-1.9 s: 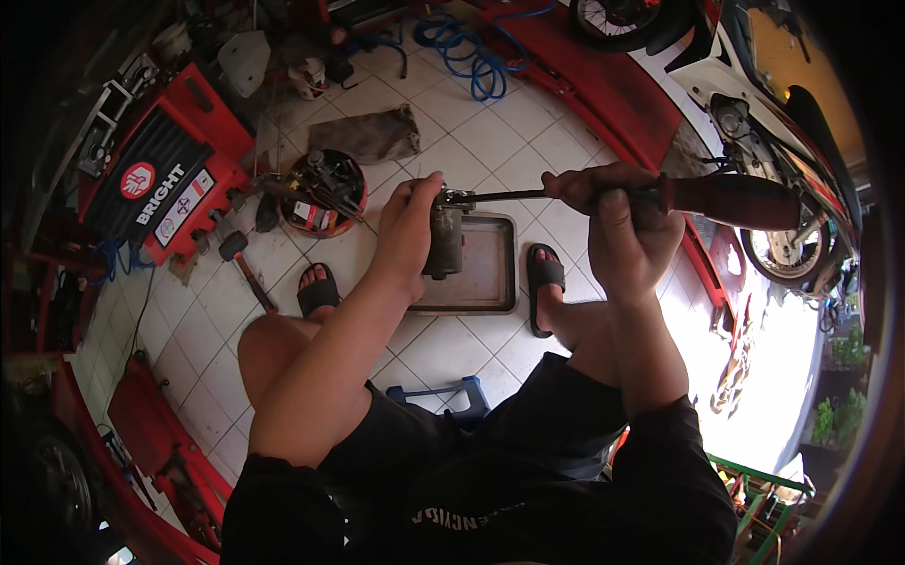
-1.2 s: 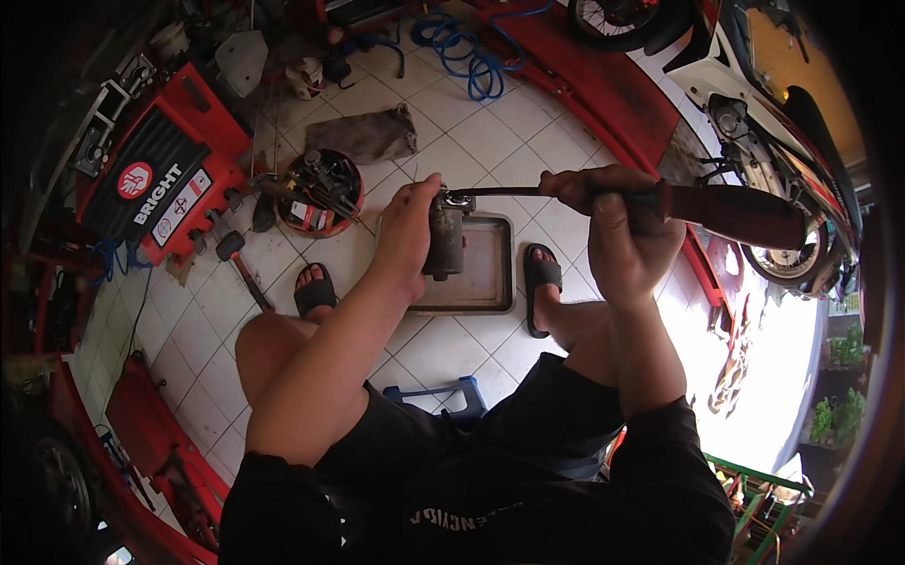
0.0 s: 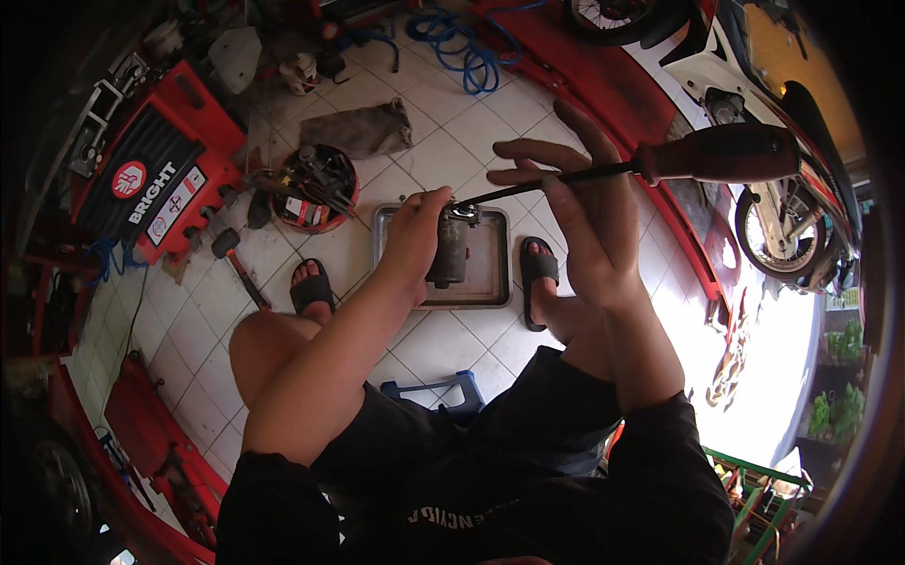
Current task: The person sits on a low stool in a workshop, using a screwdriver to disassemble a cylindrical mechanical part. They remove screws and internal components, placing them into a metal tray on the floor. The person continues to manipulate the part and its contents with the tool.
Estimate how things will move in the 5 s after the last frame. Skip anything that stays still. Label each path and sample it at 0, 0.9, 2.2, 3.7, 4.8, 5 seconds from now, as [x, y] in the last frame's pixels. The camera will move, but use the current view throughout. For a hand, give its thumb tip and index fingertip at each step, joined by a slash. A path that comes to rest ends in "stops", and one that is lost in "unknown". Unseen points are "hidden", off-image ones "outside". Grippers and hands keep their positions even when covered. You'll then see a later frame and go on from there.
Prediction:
dark cylindrical metal motor part: [450, 247] [460, 259] [295, 196] [273, 196] [312, 209] [315, 204]
long screwdriver with red handle: [622, 168] [589, 173] [474, 259] [465, 259] [477, 181] [457, 201]
left hand: [442, 188]/[451, 205] [453, 206]/[471, 225] [292, 182]/[290, 162] [283, 189]/[271, 159] [272, 171]/[311, 158] [273, 168]/[316, 156]
right hand: [553, 183]/[541, 145] [514, 200]/[509, 193] [534, 310]/[532, 259] [535, 305]/[533, 271] [568, 243]/[552, 210] [549, 248]/[533, 221]

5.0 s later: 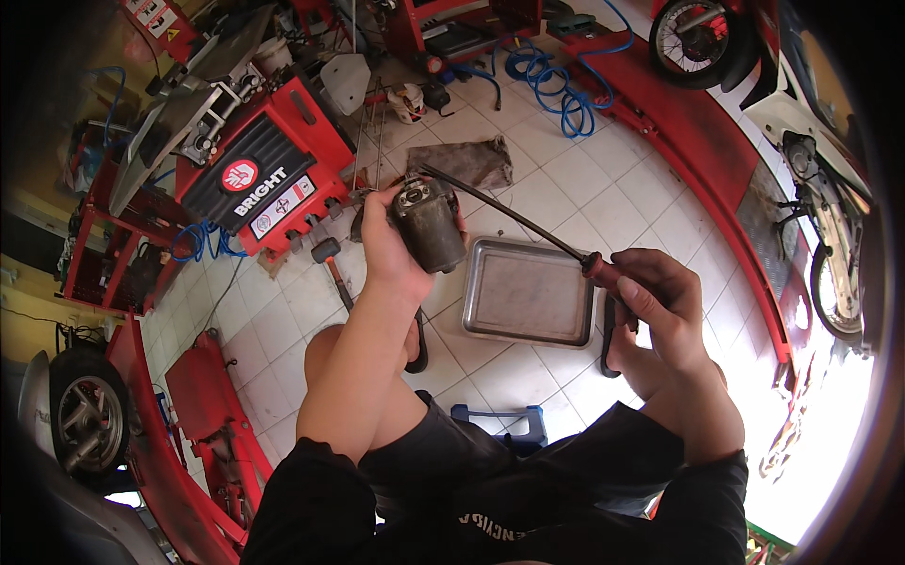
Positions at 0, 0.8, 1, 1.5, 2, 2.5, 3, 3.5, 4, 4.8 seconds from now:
dark cylindrical metal motor part: [428, 226] [448, 219] [445, 215] [434, 211] [445, 207] [433, 210] [437, 214] [447, 217] [438, 211] [437, 217]
long screwdriver with red handle: [552, 239] [525, 255] [547, 246] [545, 268] [545, 262] [538, 260] [538, 262] [541, 269] [531, 269] [529, 272]
right hand: [624, 286]/[614, 262] [574, 322]/[561, 272] [595, 317]/[583, 272] [596, 322]/[588, 283] [593, 316]/[587, 276] [587, 315]/[581, 274] [588, 312]/[583, 273] [586, 315]/[570, 295] [569, 312]/[553, 294] [570, 318]/[555, 294]

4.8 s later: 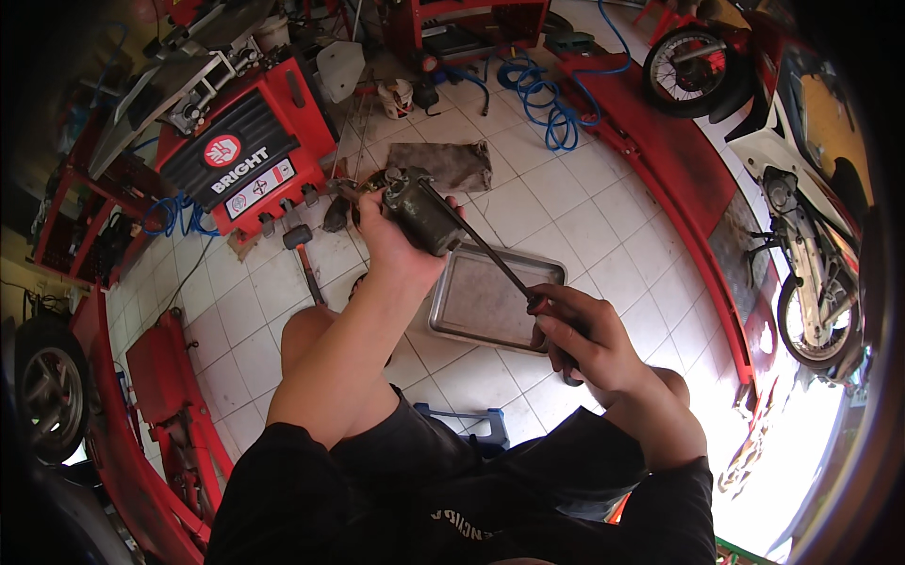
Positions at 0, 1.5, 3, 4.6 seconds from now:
dark cylindrical metal motor part: [421, 212] [427, 204] hidden [452, 202]
long screwdriver with red handle: [509, 274] [508, 265] hidden [515, 249]
left hand: [382, 190]/[421, 181] [392, 178]/[423, 172] [511, 170]/[521, 182] [415, 176]/[434, 176]
right hand: [547, 322]/[533, 297] [532, 314]/[524, 290] [487, 253]/[487, 244] [535, 290]/[532, 272]

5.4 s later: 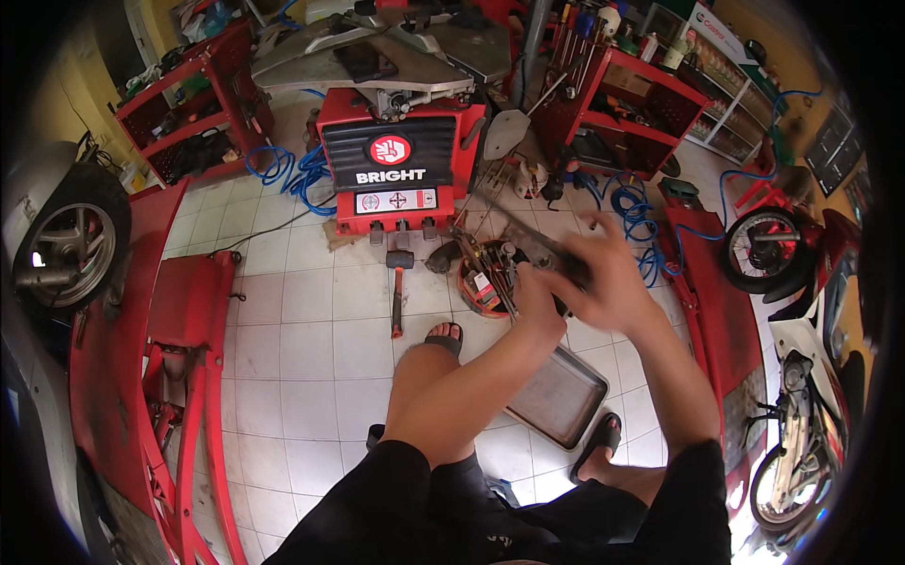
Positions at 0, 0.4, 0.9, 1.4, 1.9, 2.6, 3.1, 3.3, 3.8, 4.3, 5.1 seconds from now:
dark cylindrical metal motor part: [556, 292] [570, 285] [565, 277] [571, 283] [584, 310] [544, 281] [574, 294] [597, 315] [605, 338] [597, 328] [582, 311]
long screwdriver with red handle: [544, 242] [332, 100] [335, 101] [672, 296] [587, 221] [334, 94] [643, 254] [670, 345] [666, 271] [323, 82] [670, 255]
left hand: [535, 261]/[550, 259] [547, 256]/[570, 251] [536, 247]/[558, 246] [547, 253]/[564, 256] [558, 279]/[577, 285] [525, 251]/[548, 245] [551, 260]/[572, 267] [579, 281]/[592, 291] [591, 306]/[603, 314] [571, 258]/[598, 256] [563, 273]/[579, 285]
right hand: [552, 280]/[569, 270] [349, 113]/[366, 100] [351, 113]/[369, 101] [649, 295]/[648, 314] [581, 238]/[587, 244] [346, 109]/[364, 102] [623, 259]/[623, 272] [649, 333]/[639, 349] [649, 272]/[646, 285] [331, 112]/[350, 98] [643, 261]/[643, 275]

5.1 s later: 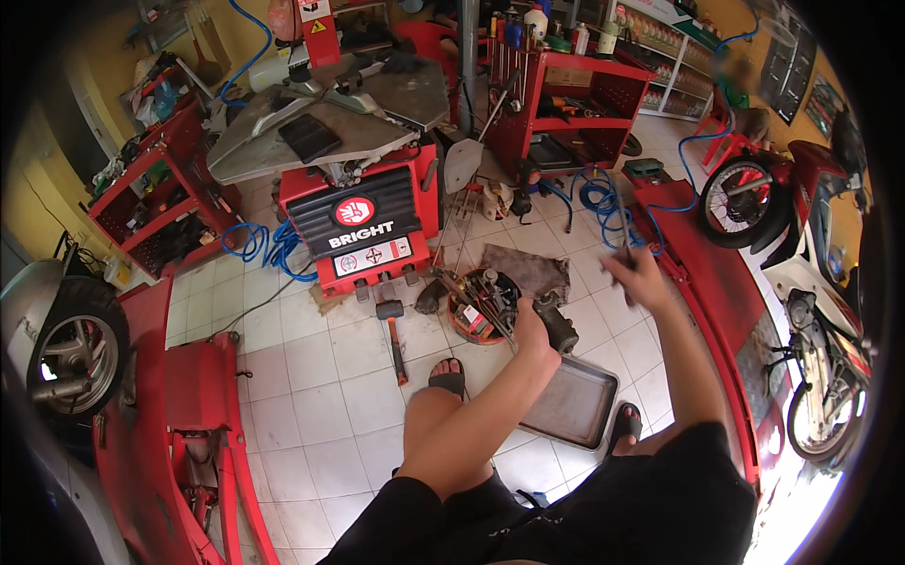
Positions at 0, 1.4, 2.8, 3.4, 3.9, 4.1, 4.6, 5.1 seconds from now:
dark cylindrical metal motor part: [556, 323] [598, 342] [599, 347] [601, 345] [603, 346] [594, 346] [546, 347] [518, 347]
long screwdriver with red handle: [626, 247] [653, 340] [610, 347] [606, 343] [619, 338] [618, 223] [310, 77] [295, 93]
left hand: [528, 294]/[546, 300] [582, 315]/[594, 326] [578, 320]/[591, 329] [582, 322]/[596, 330] [584, 321]/[596, 329] [575, 321]/[586, 329] [523, 325]/[536, 329] [491, 323]/[510, 326]
right hand: [601, 262]/[606, 274] [649, 346]/[642, 353] [612, 348]/[606, 360] [609, 352]/[602, 361] [615, 339]/[612, 350] [603, 232]/[594, 247] [297, 80]/[312, 102] [285, 93]/[310, 110]

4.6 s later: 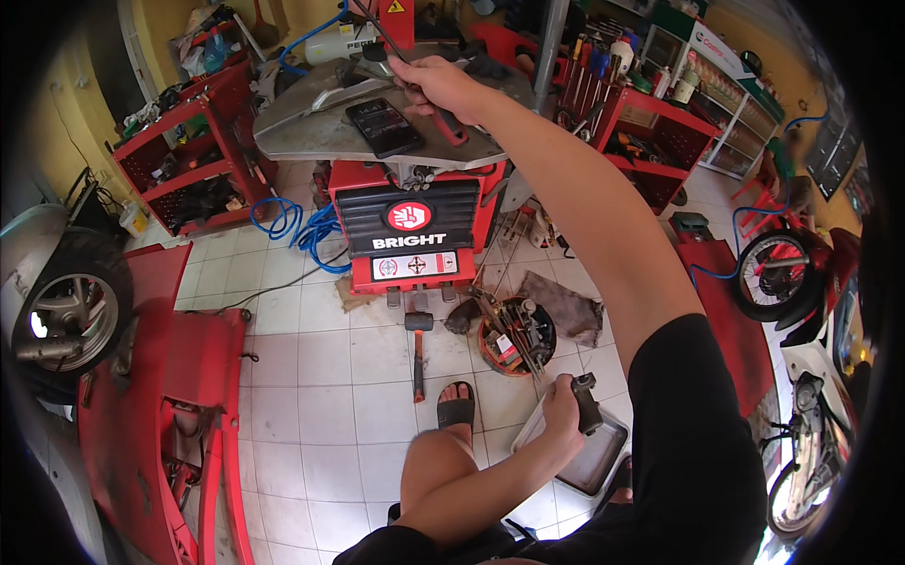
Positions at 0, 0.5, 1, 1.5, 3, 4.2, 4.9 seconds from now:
dark cylindrical metal motor part: [585, 403] [561, 400] [561, 399] [565, 397] [635, 432] stops
long screwdriver with red handle: [403, 59] [381, 74] [402, 66] [601, 334] [632, 410] stops
left hand: [567, 377]/[578, 383] [538, 370]/[556, 376] [539, 371]/[558, 375] [546, 369]/[560, 372] [626, 402]/[631, 408] stops
right hand: [387, 59]/[397, 89] [369, 71]/[394, 98] [389, 62]/[406, 91] [598, 342]/[599, 363] [630, 426]/[623, 420] stops

